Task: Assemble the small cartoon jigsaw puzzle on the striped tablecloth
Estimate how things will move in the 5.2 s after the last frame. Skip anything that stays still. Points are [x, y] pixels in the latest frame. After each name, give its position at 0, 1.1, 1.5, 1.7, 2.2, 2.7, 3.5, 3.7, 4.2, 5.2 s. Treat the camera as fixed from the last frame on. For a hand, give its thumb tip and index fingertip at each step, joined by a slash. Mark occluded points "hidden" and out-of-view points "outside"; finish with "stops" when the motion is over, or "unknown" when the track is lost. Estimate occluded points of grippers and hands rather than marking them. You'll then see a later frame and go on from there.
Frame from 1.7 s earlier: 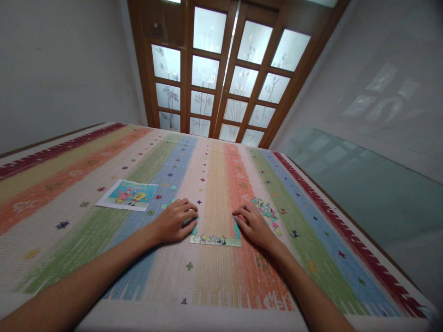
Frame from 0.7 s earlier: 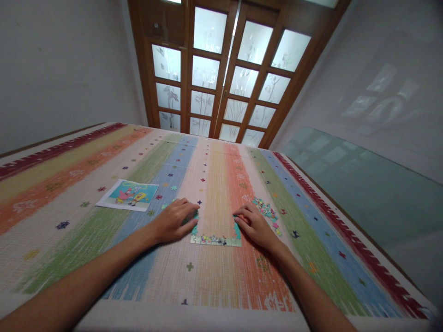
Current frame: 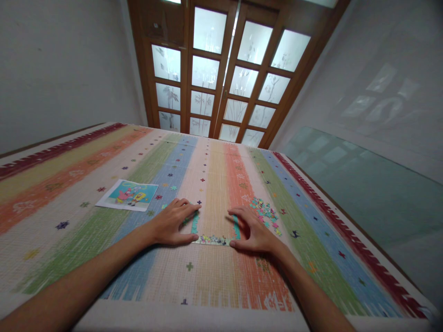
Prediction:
left hand: [195, 236]/[202, 210] [172, 215]/[176, 215] [174, 213]/[177, 214] [172, 206]/[180, 206] [177, 205]/[179, 207] [183, 206]/[181, 207] [184, 208]/[183, 205] [184, 208]/[183, 205] [184, 209]/[184, 206] [178, 206]/[184, 205]
right hand: [232, 244]/[228, 215] [231, 230]/[228, 216] [231, 230]/[228, 216] [231, 230]/[228, 217] [231, 229]/[228, 216] [231, 230]/[228, 217] [230, 230]/[228, 220] [230, 230]/[228, 222] stops

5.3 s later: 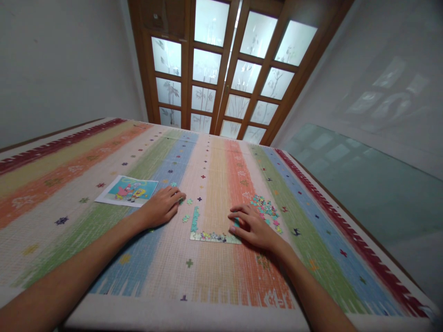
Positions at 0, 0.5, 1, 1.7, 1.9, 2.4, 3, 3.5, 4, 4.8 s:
left hand: [177, 203]/[184, 201] [170, 206]/[175, 201] [159, 194]/[170, 196] [156, 192]/[159, 195] [157, 191]/[160, 194] [160, 193]/[163, 197] [177, 204]/[179, 202] [172, 206]/[175, 201] stops

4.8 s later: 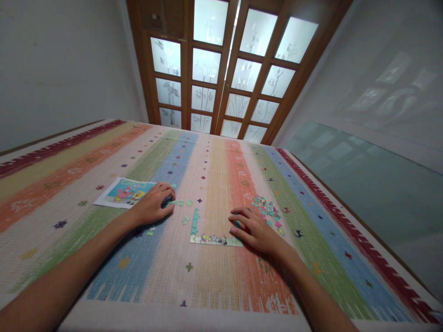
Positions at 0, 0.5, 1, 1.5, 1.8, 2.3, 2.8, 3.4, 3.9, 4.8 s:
teal jigsaw piece: [170, 203] [188, 210] [201, 213] [204, 214] [203, 215] [202, 214] [202, 215] [201, 210] [200, 209] [202, 213]
left hand: [173, 205]/[172, 203] [188, 214]/[189, 215] [201, 215]/[203, 215] [201, 217]/[205, 217] [199, 219]/[205, 221] [201, 217]/[203, 219] [200, 216]/[204, 216] [198, 211]/[201, 212] [196, 210]/[200, 211] [200, 215]/[204, 215]

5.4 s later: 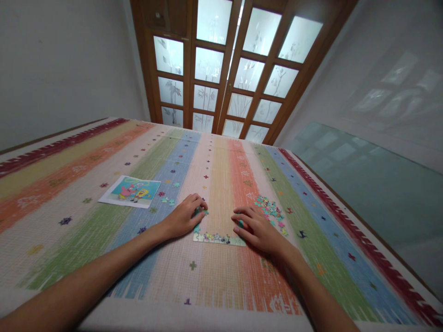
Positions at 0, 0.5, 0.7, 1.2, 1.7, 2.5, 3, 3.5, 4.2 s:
left hand: [203, 213]/[206, 213] [201, 208]/[203, 210] [200, 207]/[204, 210] [201, 209]/[204, 209] [200, 215]/[203, 216] [195, 236]/[203, 209] [196, 239]/[203, 207] [173, 195]/[178, 186] [158, 201]/[165, 198]
right hand: [236, 228]/[232, 224] [235, 228]/[232, 223] [235, 228]/[231, 223] [235, 228]/[232, 223] [236, 228]/[231, 224] [237, 241]/[233, 216] [238, 248]/[232, 218] [237, 244]/[233, 218] [238, 229]/[234, 220]

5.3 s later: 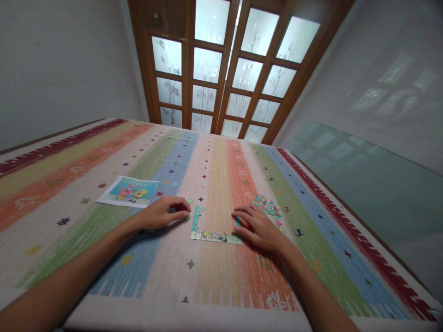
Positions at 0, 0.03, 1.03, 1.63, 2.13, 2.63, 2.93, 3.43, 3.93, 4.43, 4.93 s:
teal jigsaw piece: [189, 212] [190, 213] [195, 213] [198, 215] [218, 209] stops
left hand: [188, 214]/[188, 217] [189, 215]/[189, 218] [194, 215]/[193, 214] [196, 219]/[196, 217] [168, 192]/[173, 190] [168, 204]/[172, 200] [169, 203]/[166, 203] [168, 198]/[170, 201] [160, 217]/[152, 215] [162, 224]/[162, 220] [181, 205]/[181, 202]
right hand: [234, 229]/[231, 220] [234, 228]/[231, 220] [214, 221]/[213, 210] [197, 220]/[198, 218] [218, 211]/[219, 212] [220, 214]/[220, 213] stops

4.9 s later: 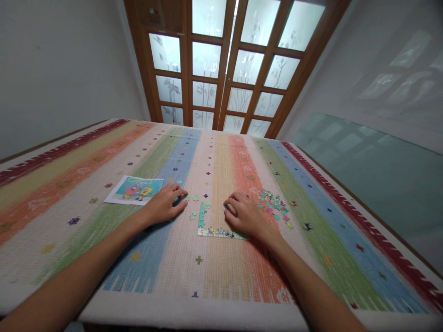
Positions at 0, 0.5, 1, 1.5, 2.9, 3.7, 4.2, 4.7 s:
teal jigsaw piece: hidden hidden hidden [184, 194] [207, 205] stops
left hand: [186, 202]/[187, 199] [183, 205]/[187, 198] [189, 219]/[195, 215] [183, 203]/[185, 196] [203, 213]/[207, 214] stops
right hand: [227, 210]/[225, 209] [227, 210]/[225, 209] [226, 210]/[225, 209] [226, 210]/[225, 209] [213, 219]/[208, 215] [226, 210]/[224, 207] [225, 210]/[225, 209] [222, 208]/[222, 208]

